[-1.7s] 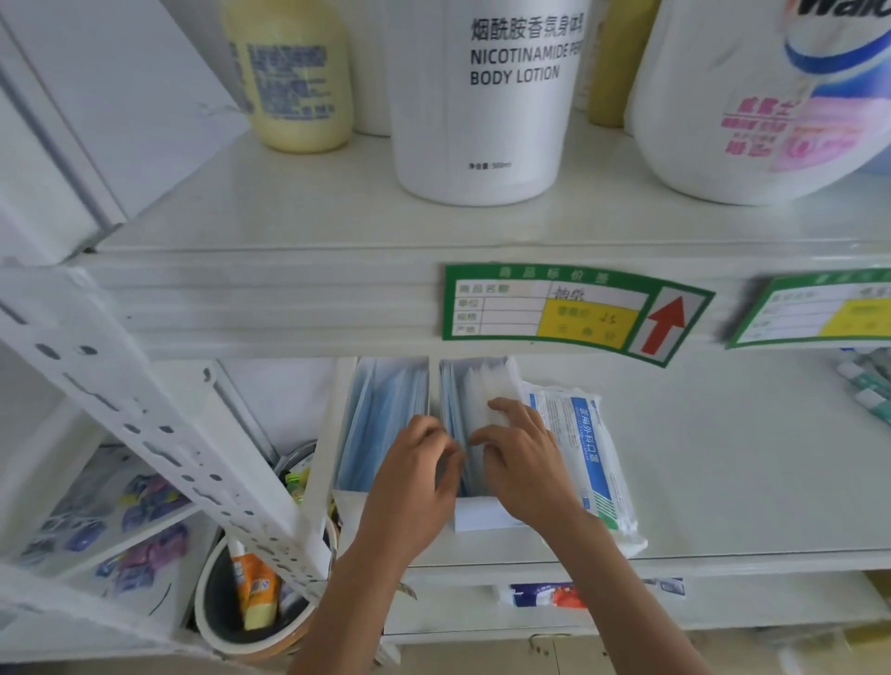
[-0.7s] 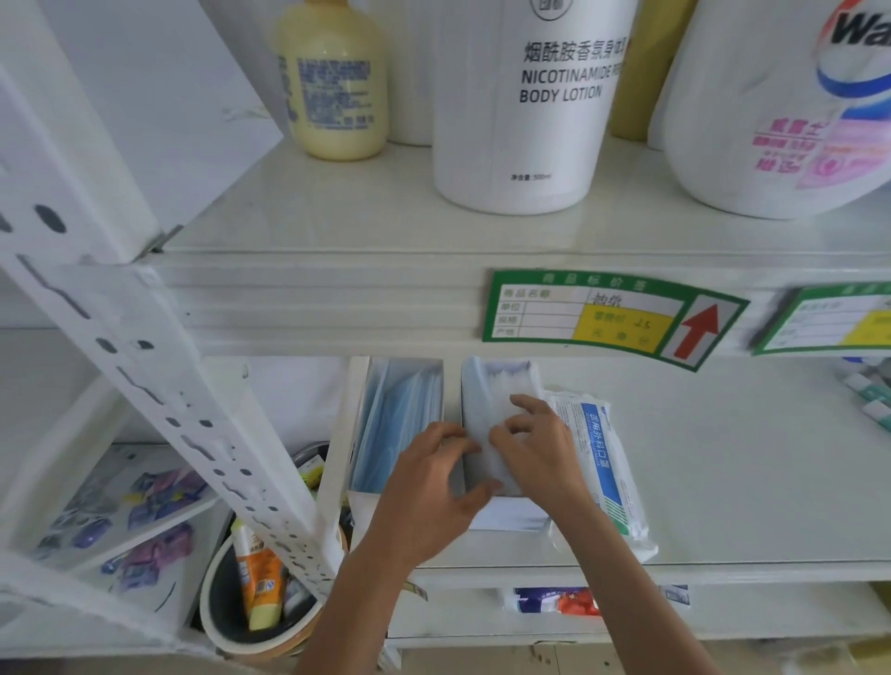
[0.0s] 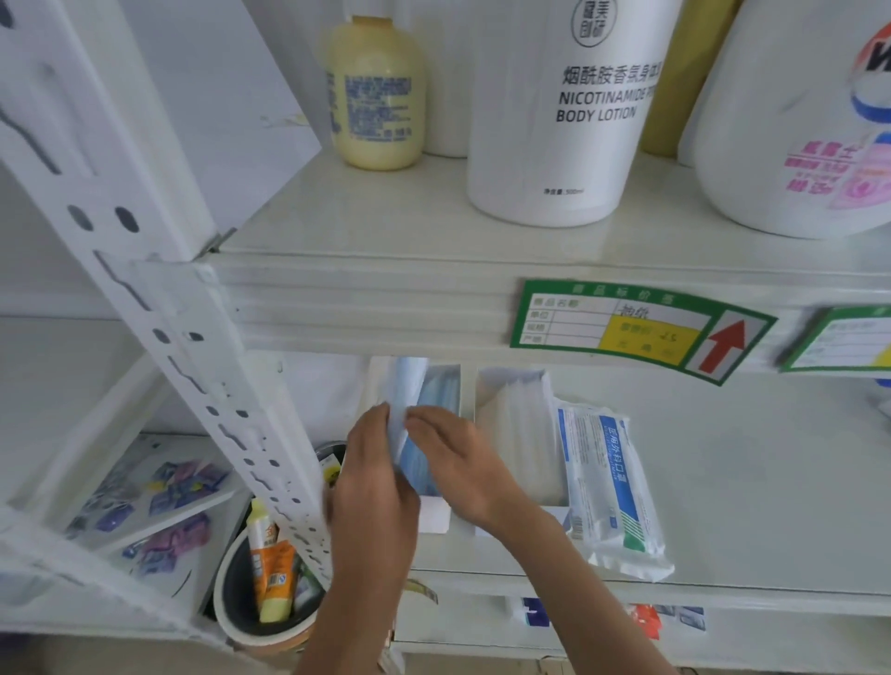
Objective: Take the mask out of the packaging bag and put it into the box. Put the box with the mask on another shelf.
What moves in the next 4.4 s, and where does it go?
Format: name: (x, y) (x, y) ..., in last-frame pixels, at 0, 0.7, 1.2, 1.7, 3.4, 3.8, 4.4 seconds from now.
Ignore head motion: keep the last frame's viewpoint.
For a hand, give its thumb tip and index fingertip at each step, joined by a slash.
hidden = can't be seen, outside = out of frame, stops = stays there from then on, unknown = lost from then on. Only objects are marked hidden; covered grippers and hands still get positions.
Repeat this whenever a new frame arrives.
white box of blue masks: (429, 438) (429, 438) (429, 438) (429, 438) (428, 458) (448, 670) hidden
white box of white masks: (521, 448) (521, 448) (521, 448) (521, 448) (511, 454) (534, 564) outside
small stack of blue masks: (404, 404) (423, 401) (420, 398) (409, 401) hidden hidden hidden
left hand: (397, 472)/(388, 411) (412, 430)/(404, 395) (406, 442)/(401, 378) (421, 442)/(415, 414) (425, 477)/(397, 452) (437, 656)/(394, 612) outside
right hand: (415, 423)/(404, 442) (433, 480)/(436, 451) (419, 460)/(429, 398) (432, 444)/(422, 414) (523, 487)/(542, 452) (563, 626)/(559, 518) outside

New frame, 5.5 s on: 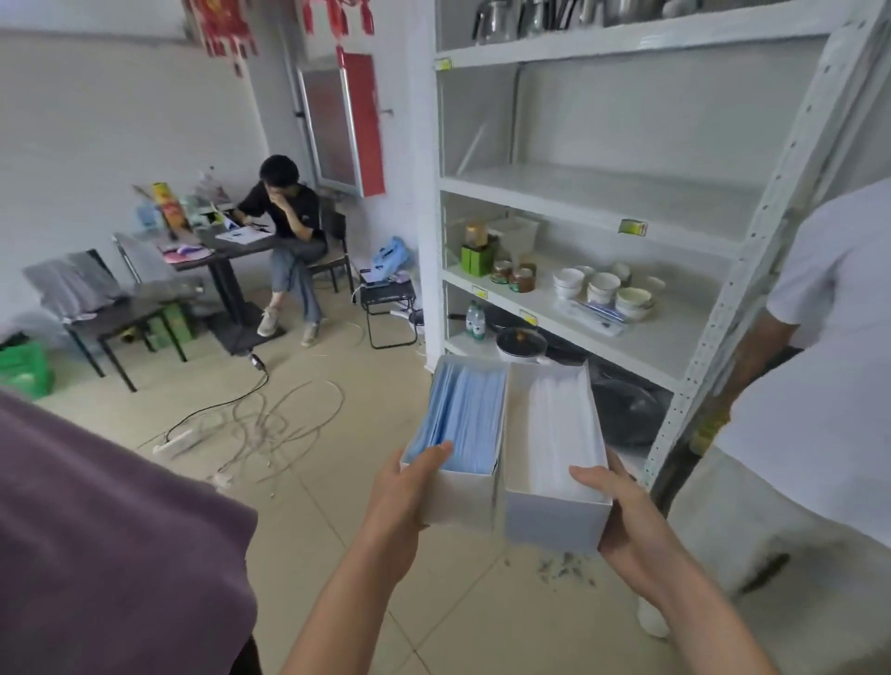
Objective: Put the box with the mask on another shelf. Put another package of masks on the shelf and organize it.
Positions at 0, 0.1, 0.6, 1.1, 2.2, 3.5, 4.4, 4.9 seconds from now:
white box of blue masks: (461, 434) (443, 404) (426, 304) (412, 261) (430, 222) (459, 147) (453, 139) hidden
white box of white masks: (554, 452) (526, 412) (478, 309) (451, 276) (466, 221) (479, 147) (467, 136) hidden
left hand: (450, 447)/(440, 446) (436, 414)/(429, 415) (421, 308)/(417, 316) (410, 267)/(404, 275) (424, 225)/(424, 231) (456, 139)/(455, 151) (484, 133)/(490, 131) (487, 195)/(499, 193)
right hand: (574, 476)/(570, 433) (542, 432)/(541, 396) (486, 315)/(488, 309) (455, 285)/(465, 280) (471, 232)/(479, 226) (486, 146)/(493, 155) (507, 148)/(518, 146) (456, 218)/(467, 221)

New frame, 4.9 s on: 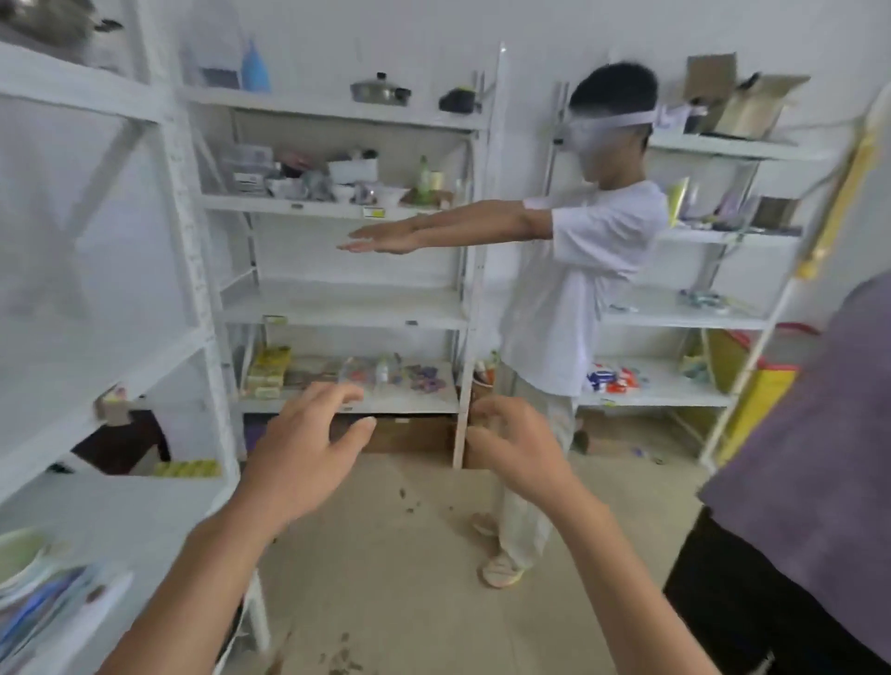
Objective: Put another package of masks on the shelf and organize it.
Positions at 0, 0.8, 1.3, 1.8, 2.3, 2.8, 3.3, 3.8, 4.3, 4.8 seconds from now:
white mask pack with blue stripe: hidden (617, 302) (617, 302) (617, 302) (617, 302) (617, 302) (617, 301) (620, 296) (604, 301) (576, 319)
clear pack of blue masks: hidden hidden hidden hidden hidden hidden hidden (609, 297) (601, 307) (583, 328)
left hand: (369, 416)/(366, 394) (578, 343)/(570, 335) (615, 331)/(608, 323) (618, 315)/(611, 310) (625, 292)/(620, 290) (618, 290)/(611, 290) (615, 304)/(608, 303) (607, 300)/(602, 299) (606, 308)/(596, 306) (594, 330)/(581, 334)
right hand: (470, 431)/(471, 409) (615, 364)/(637, 348) (640, 343)/(655, 333) (639, 321)/(650, 315) (653, 297)/(658, 297) (643, 289)/(644, 291) (621, 301)/(627, 307) (626, 296)/(622, 303) (619, 302)/(604, 304) (592, 321)/(574, 325)

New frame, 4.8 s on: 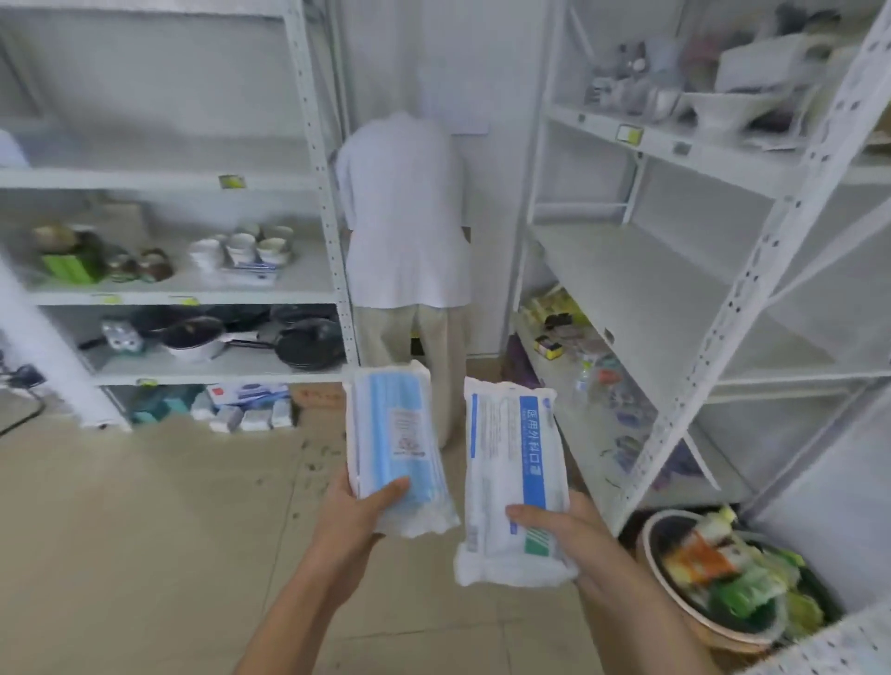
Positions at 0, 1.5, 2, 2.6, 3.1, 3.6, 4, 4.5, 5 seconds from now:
white box of blue masks: (11, 148) (11, 148) (11, 148) (11, 148) (11, 148) (11, 148) (11, 148) outside outside
white mask pack with blue stripe: (514, 482) (102, 260) (72, 203) (38, 157) (81, 140) (69, 152) (69, 152) hidden hidden
clear pack of blue masks: (397, 448) (9, 280) outside outside (14, 144) (42, 147) (82, 155) (57, 148) (59, 147)
left hand: (414, 490)/(397, 458) (15, 294)/(8, 284) outside outside (6, 157)/(16, 150) (32, 141)/(39, 146) outside outside outside
right hand: (505, 522)/(511, 491) (95, 274)/(104, 268) (66, 213)/(74, 207) (33, 167)/(44, 163) (67, 143)/(85, 142) (58, 138)/(73, 154) (88, 146)/(99, 146) (57, 137)/(80, 135) (75, 135)/(86, 136)

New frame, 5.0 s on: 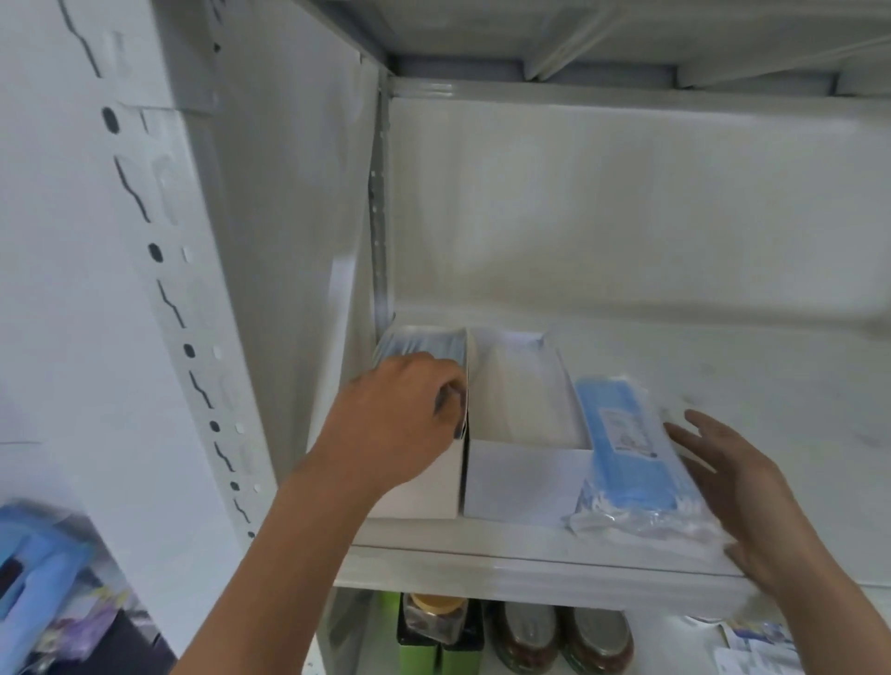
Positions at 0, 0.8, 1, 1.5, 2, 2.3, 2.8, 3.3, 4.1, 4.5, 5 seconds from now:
left hand: (446, 383)/(461, 394) (449, 378)/(454, 357) (429, 369)/(460, 350) (435, 379)/(463, 375) (444, 382)/(451, 374) (461, 381)/(460, 399) (408, 377)/(405, 390) (463, 400)/(453, 388) (480, 408)/(509, 391) (480, 406)/(481, 430) (472, 395)/(501, 336)
right hand: (691, 426)/(676, 410) (681, 447)/(666, 424) (683, 449)/(666, 426) (682, 446)/(666, 423) (685, 445)/(665, 422) (685, 445)/(666, 423) (685, 445)/(664, 423) (685, 447)/(664, 427) (525, 387)/(552, 401) (492, 408)/(516, 395) (482, 376)/(488, 361)

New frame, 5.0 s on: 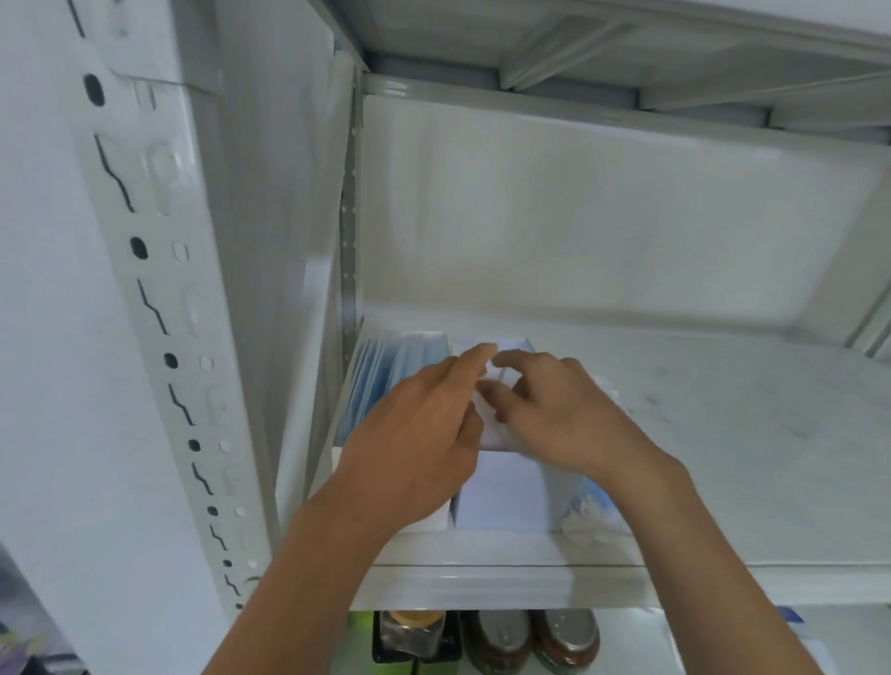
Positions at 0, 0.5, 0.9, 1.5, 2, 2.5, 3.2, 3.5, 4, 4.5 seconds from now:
left hand: (467, 402)/(496, 343) (500, 419)/(529, 403) (508, 412)/(515, 397) (494, 412)/(510, 417) (496, 419)/(521, 425) (492, 418)/(512, 418) (447, 411)/(440, 420) (447, 432)/(401, 429) (476, 428)/(433, 413) (466, 422)/(430, 420)
right hand: (477, 383)/(476, 367) (538, 413)/(529, 415) (516, 423)/(502, 397) (504, 420)/(495, 383) (544, 406)/(534, 435) (534, 415)/(512, 420) (546, 427)/(517, 387) (521, 432)/(491, 399) (511, 439)/(486, 392) (502, 446)/(488, 407)

